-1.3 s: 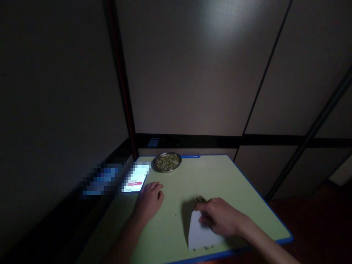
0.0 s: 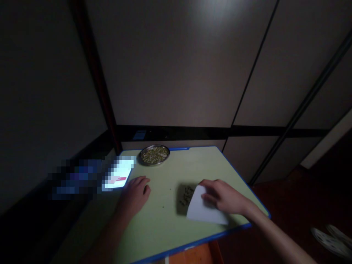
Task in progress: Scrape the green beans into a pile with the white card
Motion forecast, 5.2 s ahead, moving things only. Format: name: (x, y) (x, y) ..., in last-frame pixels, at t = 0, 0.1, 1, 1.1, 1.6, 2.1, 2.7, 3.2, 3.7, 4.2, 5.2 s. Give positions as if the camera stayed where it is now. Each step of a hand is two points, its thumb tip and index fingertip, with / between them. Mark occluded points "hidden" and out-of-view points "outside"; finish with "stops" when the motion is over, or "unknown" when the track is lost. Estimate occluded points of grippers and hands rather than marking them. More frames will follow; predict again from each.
white card: (204, 208) (221, 188) (219, 199) (224, 198) (220, 203) (224, 213) (208, 216) (198, 225) (196, 228) (196, 230) (220, 198)
right hand: (207, 198)/(201, 193) (219, 182)/(214, 177) (221, 186)/(218, 180) (224, 186)/(220, 179) (220, 191)/(217, 184) (226, 200)/(220, 191) (213, 206)/(210, 204) (197, 212)/(197, 207) (189, 218)/(194, 209) (188, 220)/(193, 209) (215, 183)/(221, 184)

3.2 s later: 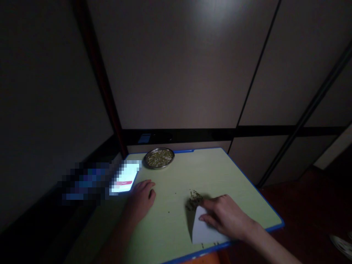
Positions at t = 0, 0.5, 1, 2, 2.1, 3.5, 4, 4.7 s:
white card: (205, 230) (203, 233) (203, 236) (227, 202) (227, 202) (217, 194) (218, 199) (222, 195)
left hand: (154, 189)/(156, 184) (153, 189)/(156, 184) (153, 189)/(155, 184) (153, 188)/(155, 184) (153, 188)/(155, 184) (150, 188)/(151, 191) stops
right hand: (203, 217)/(203, 211) (195, 223)/(200, 213) (194, 225)/(200, 213) (222, 185)/(228, 186) (222, 186)/(228, 186) (220, 184)/(221, 188) (222, 191)/(222, 195) (225, 186)/(227, 191)

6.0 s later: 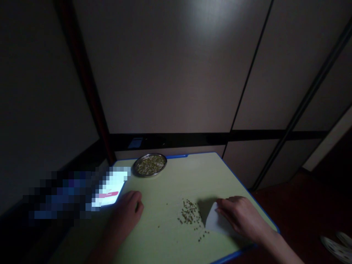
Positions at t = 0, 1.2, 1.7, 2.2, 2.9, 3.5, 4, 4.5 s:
white card: (217, 222) (220, 225) (211, 231) (215, 230) (215, 227) (206, 230) (205, 237) (213, 235)
left hand: (139, 201)/(140, 204) (139, 201)/(140, 204) (139, 202)/(140, 204) (135, 196)/(129, 190) (142, 200)/(142, 201) (142, 202)/(141, 204) stops
right hand: (221, 211)/(223, 215) (222, 213)/(224, 216) (215, 217)/(217, 220) (218, 218)/(218, 220) (217, 215)/(219, 218) (210, 218)/(214, 221) (208, 222)/(211, 223) (217, 223)/(219, 225)

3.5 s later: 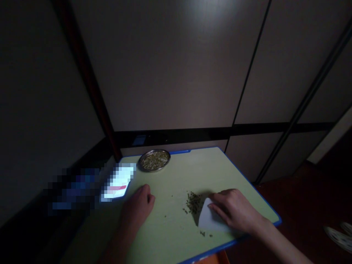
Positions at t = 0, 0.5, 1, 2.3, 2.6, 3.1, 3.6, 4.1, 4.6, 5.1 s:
white card: (210, 219) (209, 224) (216, 223) (221, 243) (222, 233) (221, 226) (220, 228) (219, 228) (215, 229) (206, 228)
right hand: (213, 208)/(217, 210) (212, 211)/(215, 212) (220, 212)/(222, 214) (219, 225)/(222, 225) (221, 218)/(225, 220) (221, 214)/(225, 217) (220, 215)/(224, 218) (218, 214)/(222, 217) (216, 216)/(218, 217) (208, 216)/(211, 216)

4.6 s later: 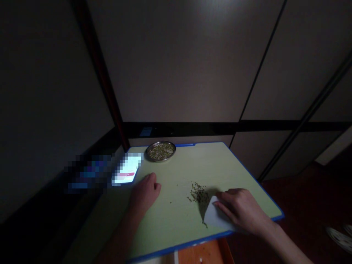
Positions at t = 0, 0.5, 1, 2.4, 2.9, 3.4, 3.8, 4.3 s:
white card: (217, 216) (209, 214) (208, 217) (207, 222) (207, 222) (210, 222) (236, 205) (229, 190)
right hand: (218, 204)/(221, 205) (211, 204)/(214, 205) (209, 205)/(214, 206) (205, 211)/(210, 209) (205, 207)/(209, 207) (210, 206)/(214, 208) (242, 185)/(238, 187) (239, 179)/(235, 181)

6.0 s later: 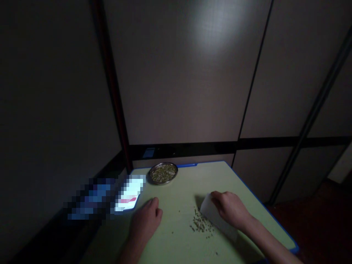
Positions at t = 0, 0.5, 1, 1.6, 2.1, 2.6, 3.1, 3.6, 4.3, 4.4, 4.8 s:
white card: (217, 218) (224, 212) (226, 213) (226, 215) (228, 214) (228, 210) (228, 219) (229, 221) (240, 227) (233, 228) (233, 207)
right hand: (215, 200)/(214, 203) (222, 194)/(220, 193) (225, 194)/(224, 195) (224, 197)/(222, 196) (226, 194)/(224, 194) (229, 194)/(227, 195) (225, 200)/(224, 203) (226, 201)/(224, 202) (236, 206)/(233, 207) (232, 206)/(230, 208) (233, 192)/(231, 193)

